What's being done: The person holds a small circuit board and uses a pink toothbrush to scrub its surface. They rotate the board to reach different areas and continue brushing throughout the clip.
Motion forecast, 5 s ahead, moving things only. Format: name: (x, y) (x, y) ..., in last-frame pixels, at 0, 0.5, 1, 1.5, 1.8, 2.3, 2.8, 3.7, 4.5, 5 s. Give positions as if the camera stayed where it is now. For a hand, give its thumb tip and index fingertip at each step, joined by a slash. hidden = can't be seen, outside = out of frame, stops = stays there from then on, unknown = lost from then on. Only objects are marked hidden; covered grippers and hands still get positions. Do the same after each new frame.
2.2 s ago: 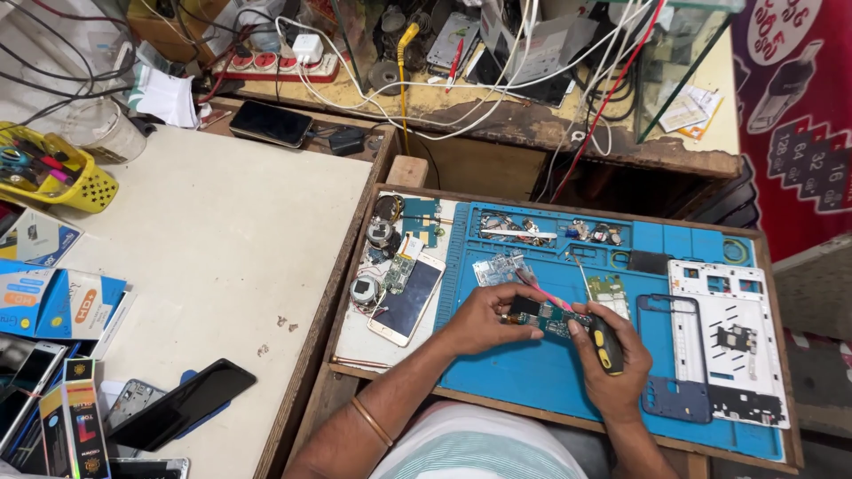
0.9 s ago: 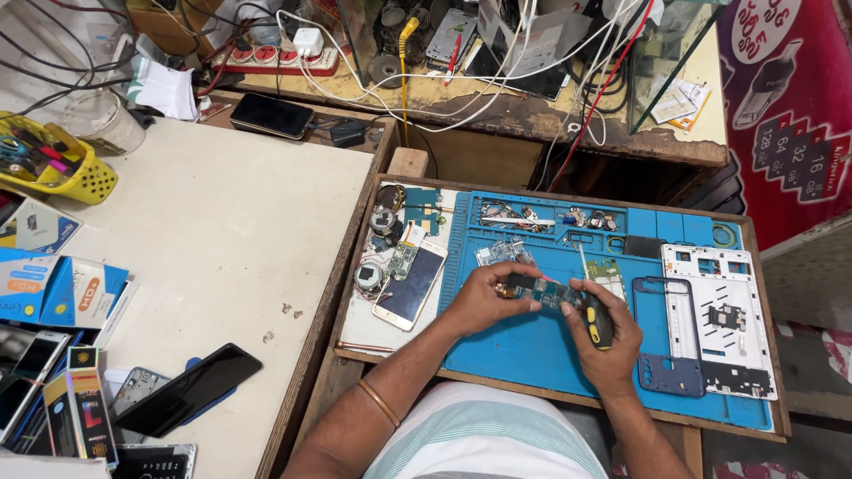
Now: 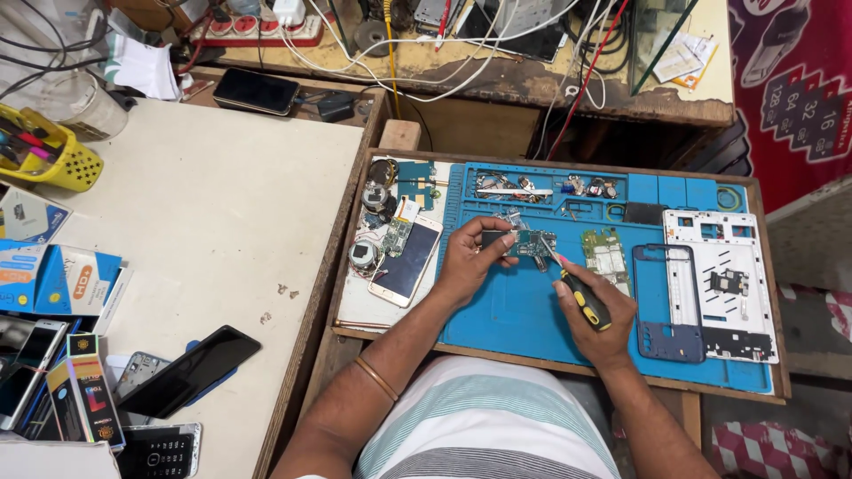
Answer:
small dark green circuit board: (519, 242) (517, 240) (534, 267) (540, 269) (542, 264) (546, 265) (544, 262) (525, 228) (551, 249) (550, 251)
black and yellow screwdriver: (574, 283) (579, 298) (587, 282) (588, 281) (594, 275) (600, 277) (595, 278) (579, 280) (604, 259) (602, 259)
left hand: (510, 238)/(511, 228) (504, 236)/(506, 220) (524, 259)/(530, 249) (530, 264)/(533, 247) (530, 280)/(535, 234) (533, 280)/(541, 237) (527, 260)/(533, 240) (512, 230)/(513, 215) (540, 267)/(543, 229) (536, 256)/(543, 237)
right hand: (558, 288)/(566, 264) (563, 295)/(566, 276) (548, 295)/(571, 259) (549, 295)/(572, 259) (555, 293)/(580, 257) (561, 293)/(586, 256) (559, 289)/(582, 255) (565, 276)/(570, 258) (581, 257)/(593, 240) (578, 257)/(589, 240)

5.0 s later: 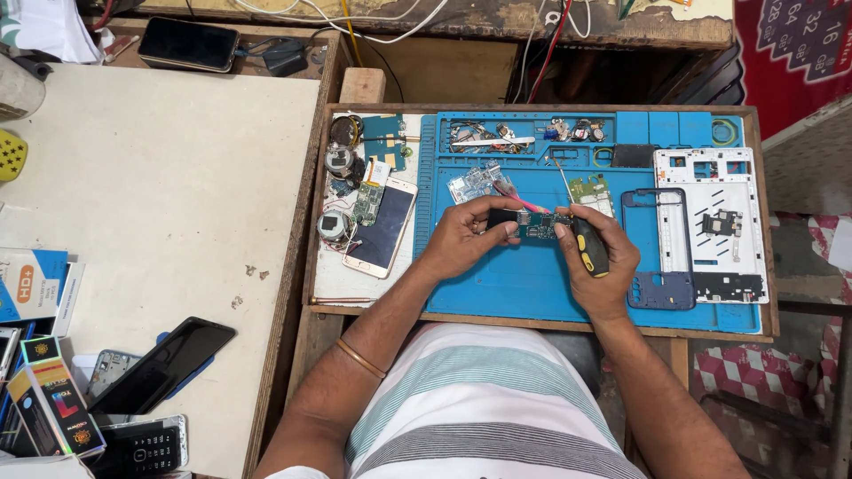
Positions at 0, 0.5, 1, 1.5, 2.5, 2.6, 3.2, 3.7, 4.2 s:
small dark green circuit board: (527, 224) (528, 216) (530, 217) (532, 225) (521, 250) (524, 251) (530, 251) (528, 257) (528, 259)
black and yellow screwdriver: (584, 230) (587, 224) (586, 221) (590, 230) (561, 253) (562, 252) (570, 253) stops
left hand: (511, 230)/(520, 206) (516, 237)/(521, 198) (516, 238)/(524, 202) (514, 229)/(524, 207) (506, 258)/(512, 211) (507, 254)/(513, 214) (507, 236)/(515, 225) (508, 240)/(518, 228) (509, 244)/(517, 237)
right hand: (558, 230)/(570, 209) (561, 223)/(574, 202) (560, 221)/(572, 201) (563, 233)/(577, 206) (533, 261)/(540, 234) (535, 262)/(543, 234) (545, 259)/(555, 233) stops

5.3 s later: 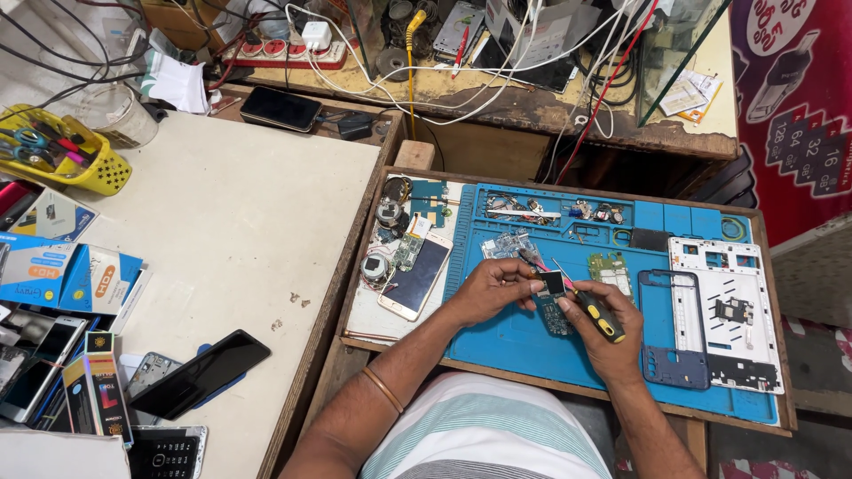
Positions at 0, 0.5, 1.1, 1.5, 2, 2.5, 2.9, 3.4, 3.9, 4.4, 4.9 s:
small dark green circuit board: (551, 301) (552, 302) (549, 310) (547, 319) (554, 307) stops
left hand: (536, 286)/(541, 283) (537, 292)/(539, 289) (538, 322)/(538, 299) (537, 336)/(552, 304) (539, 313)/(552, 283) (536, 285)/(540, 280) (537, 284)/(543, 278) (536, 285)/(542, 278) (536, 288)/(539, 284) stops

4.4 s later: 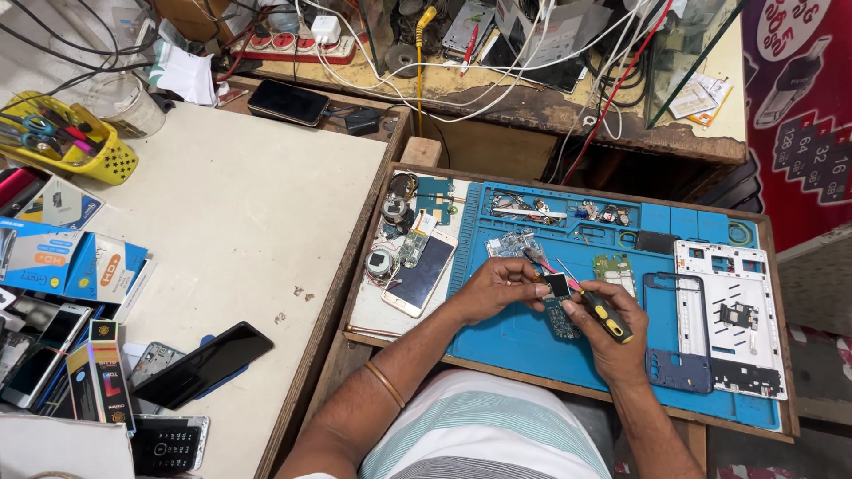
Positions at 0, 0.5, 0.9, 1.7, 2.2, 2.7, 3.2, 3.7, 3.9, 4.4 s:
small dark green circuit board: (558, 302) (558, 305) (559, 305) (553, 304) (553, 303) (553, 307) (552, 309) (550, 289) (539, 266) (548, 259)
left hand: (540, 289)/(543, 287) (541, 289)/(545, 287) (542, 292)/(545, 289) (540, 292)/(545, 294) (541, 290)/(544, 292) (540, 293)/(543, 296) (542, 301)/(544, 301) (533, 280)/(533, 279) (522, 259)/(523, 260) (529, 254)/(528, 255)

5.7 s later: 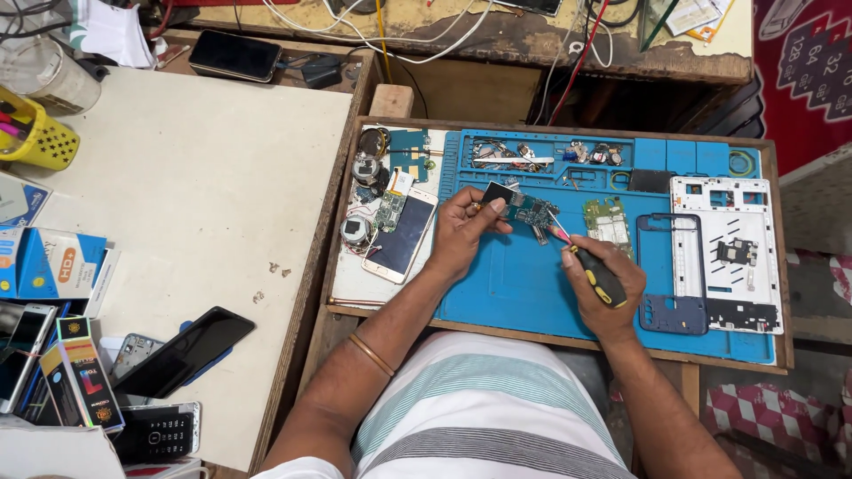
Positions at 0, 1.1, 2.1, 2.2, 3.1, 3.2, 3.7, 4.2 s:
small dark green circuit board: (520, 206) (520, 208) (556, 235) (556, 235) (562, 254) (564, 254) (557, 248) (559, 257)
black and yellow screwdriver: (588, 263) (601, 269) (609, 256) (612, 256) (601, 269) stops
left hand: (498, 204)/(497, 208) (499, 202)/(498, 205) (537, 245)/(541, 199) (538, 251)/(542, 201) (545, 266)/(559, 228) (545, 263)/(559, 223) (541, 248)/(554, 220) (547, 264)/(564, 227)
right hand: (568, 256)/(575, 238) (572, 254)/(577, 240) (564, 269)/(582, 231) (567, 270)/(582, 233) (557, 280)/(574, 242) (558, 280)/(574, 242) (551, 273)/(568, 236) (566, 264)/(572, 246)

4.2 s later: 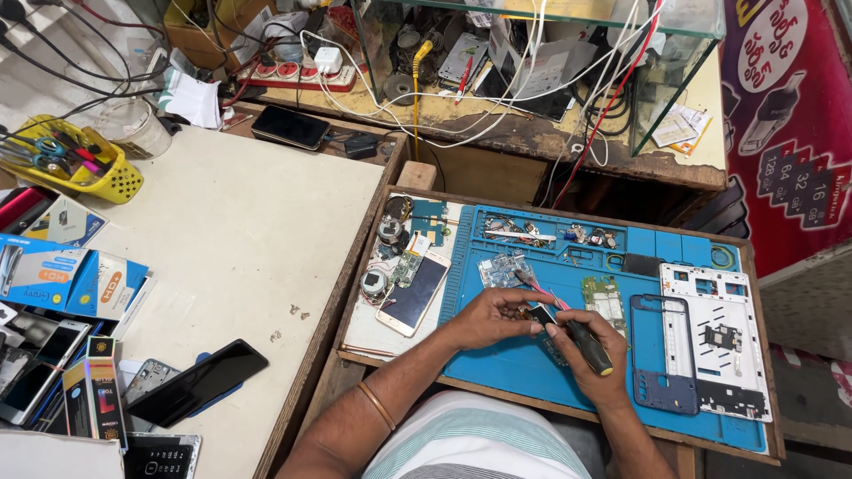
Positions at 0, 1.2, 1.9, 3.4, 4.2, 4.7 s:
small dark green circuit board: (547, 326) (550, 328) (535, 302) (514, 258) (529, 269) (530, 268)
black and yellow screwdriver: (580, 337) (586, 337) (610, 343) (579, 341) (580, 317) (573, 322)
left hand: (536, 330)/(552, 301) (537, 327)/(542, 326) (521, 295)/(526, 298) (494, 255)/(498, 263) (509, 265)/(513, 272) (511, 265)/(514, 272)
right hand: (553, 333)/(559, 318) (556, 329)/(562, 317) (601, 338)/(598, 324) (553, 330)/(566, 326) (565, 319)/(578, 302) (559, 324)/(568, 306)

